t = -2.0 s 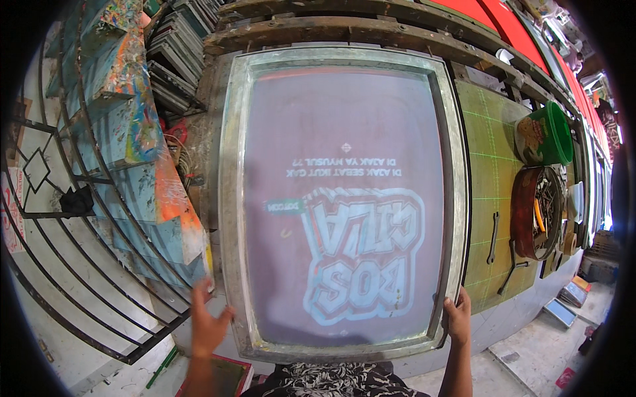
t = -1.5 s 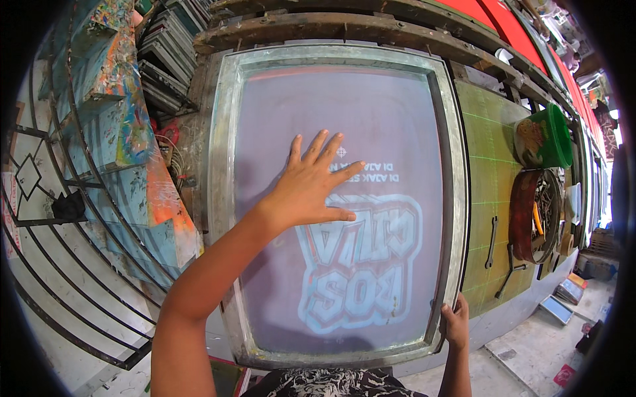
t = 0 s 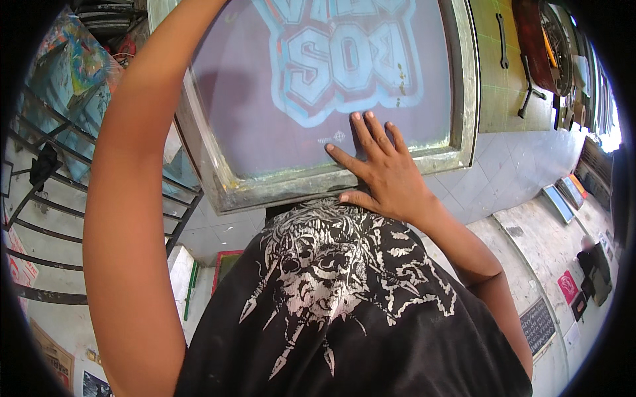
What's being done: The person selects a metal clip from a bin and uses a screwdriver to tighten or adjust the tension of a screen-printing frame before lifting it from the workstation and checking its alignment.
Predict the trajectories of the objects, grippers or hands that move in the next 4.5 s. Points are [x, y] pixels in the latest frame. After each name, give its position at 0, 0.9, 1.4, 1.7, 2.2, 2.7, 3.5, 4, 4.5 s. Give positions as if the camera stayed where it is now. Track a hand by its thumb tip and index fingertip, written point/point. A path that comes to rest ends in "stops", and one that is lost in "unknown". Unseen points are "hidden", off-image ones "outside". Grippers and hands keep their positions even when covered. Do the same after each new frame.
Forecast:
metal screen-printing frame with purple mesh: [320, 45] [327, 29] [327, 21] [325, 25] [326, 32] [328, 38] [324, 32] outside outside
right hand: [341, 197]/[335, 146] [342, 198]/[331, 143] [342, 195]/[332, 145] [344, 195]/[332, 145] [362, 176]/[330, 141] [362, 175]/[329, 141] [361, 173]/[329, 141] [355, 182]/[333, 144] outside

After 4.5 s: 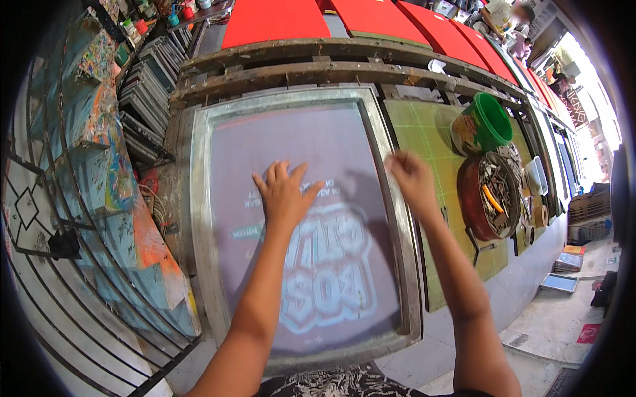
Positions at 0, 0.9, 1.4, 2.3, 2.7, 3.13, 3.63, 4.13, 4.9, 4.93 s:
left hand: [317, 185]/[303, 167] [320, 186]/[308, 169] [317, 187]/[307, 170] [316, 187]/[305, 166] [214, 136]/[189, 127] [258, 168]/[246, 136] [296, 219]/[296, 180] [208, 250]/[199, 233] [215, 256]/[205, 236] [215, 256]/[205, 236]
right hand: [385, 165]/[387, 160] [361, 82]/[366, 87] [361, 80]/[366, 88] [360, 82]/[367, 86] [357, 80]/[366, 83] [376, 105]/[386, 93] [388, 197]/[401, 168] [393, 202]/[406, 171] stops

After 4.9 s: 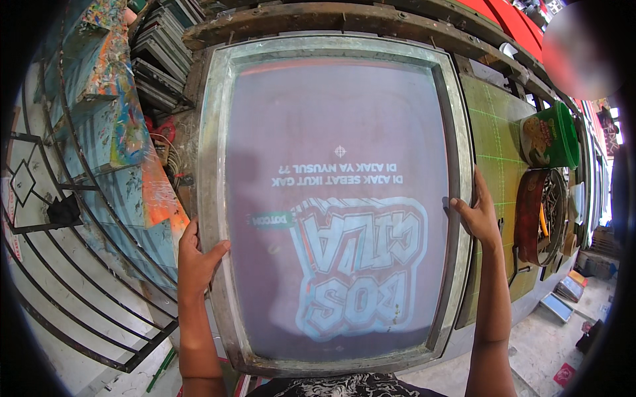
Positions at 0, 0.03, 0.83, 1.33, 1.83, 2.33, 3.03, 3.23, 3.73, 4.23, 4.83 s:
metal screen-printing frame with purple mesh: [338, 210] [338, 211] [338, 211] [339, 209] [340, 213] [349, 229] [350, 251] [348, 243] [343, 221] [337, 210] [336, 205]
left hand: [227, 243]/[215, 214] [227, 243]/[215, 214] [228, 243]/[216, 217] [331, 231]/[340, 166] [349, 224]/[363, 163] unknown
right hand: [453, 203]/[471, 166] [453, 203]/[471, 166] [453, 203]/[472, 165] [454, 201]/[471, 165] [453, 202]/[472, 166] [459, 195]/[480, 160] [333, 380]/[335, 348] unknown

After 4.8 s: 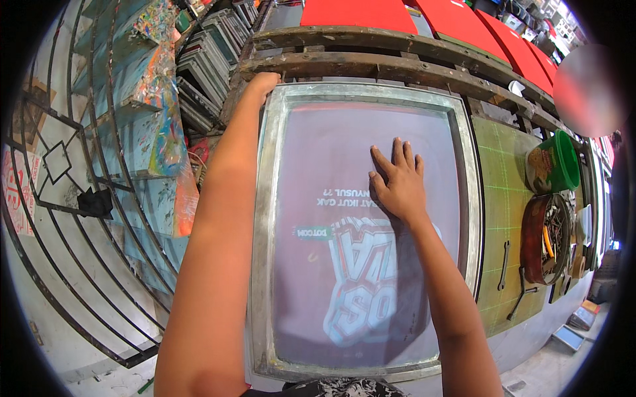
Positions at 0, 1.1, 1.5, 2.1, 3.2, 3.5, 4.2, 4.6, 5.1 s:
left hand: [280, 74]/[281, 84] [285, 74]/[287, 80] [286, 79]/[280, 83] [283, 77]/[285, 82] [284, 74]/[288, 81] [274, 84]/[270, 91] [271, 193]/[253, 185] [274, 199]/[253, 179] [385, 233]/[389, 190]

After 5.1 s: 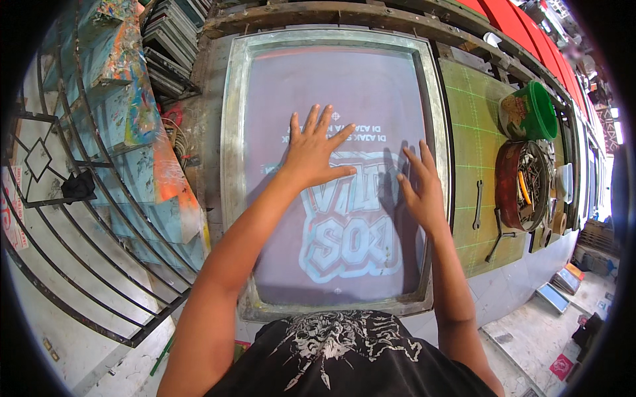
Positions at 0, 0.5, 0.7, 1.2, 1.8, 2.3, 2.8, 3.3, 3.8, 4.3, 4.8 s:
metal screen-printing frame with purple mesh: [337, 166] [336, 174] [339, 169] [339, 178] [345, 173] [345, 176] [335, 167] [335, 167] [335, 167] [336, 173] [337, 175]
dark metal wrench: [478, 204] [478, 204] [478, 204] [478, 204] [478, 204] [478, 204] [474, 199] [492, 143] [434, 34] stops
left hand: [351, 168]/[353, 126] [349, 170]/[353, 132] [343, 244]/[358, 218] [325, 305]/[336, 290] [323, 307]/[337, 287] [322, 310]/[333, 286] [306, 256]/[312, 228] [269, 76]/[258, 55] [291, 77]/[278, 56] [336, 165]/[344, 123] [335, 169]/[346, 126]
right hand: [404, 176]/[407, 148] [397, 226]/[398, 201] [396, 240]/[398, 217] [394, 238]/[397, 217] [393, 238]/[397, 217] [442, 230]/[446, 214] [471, 213]/[483, 202] [484, 147]/[480, 147] [421, 37]/[427, 44] [419, 38]/[422, 43] [421, 37]/[421, 41]

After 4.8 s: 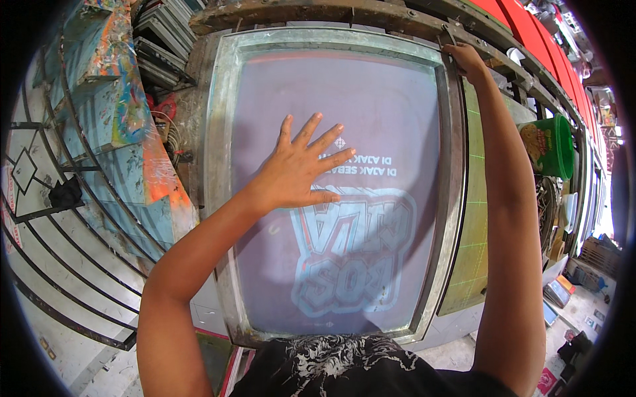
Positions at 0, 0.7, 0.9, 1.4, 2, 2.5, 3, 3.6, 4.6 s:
dark metal wrench: [453, 42] [454, 41] [453, 40] [453, 40] [453, 40] [454, 42] [491, 103] [490, 108] [487, 115]
right hand: [442, 46]/[442, 49] [443, 47]/[442, 50] [443, 46]/[442, 49] [444, 46]/[442, 50] [443, 46]/[441, 49] [446, 46]/[447, 51] [490, 103]/[492, 106] [490, 107]/[495, 105] [455, 126]/[443, 127]

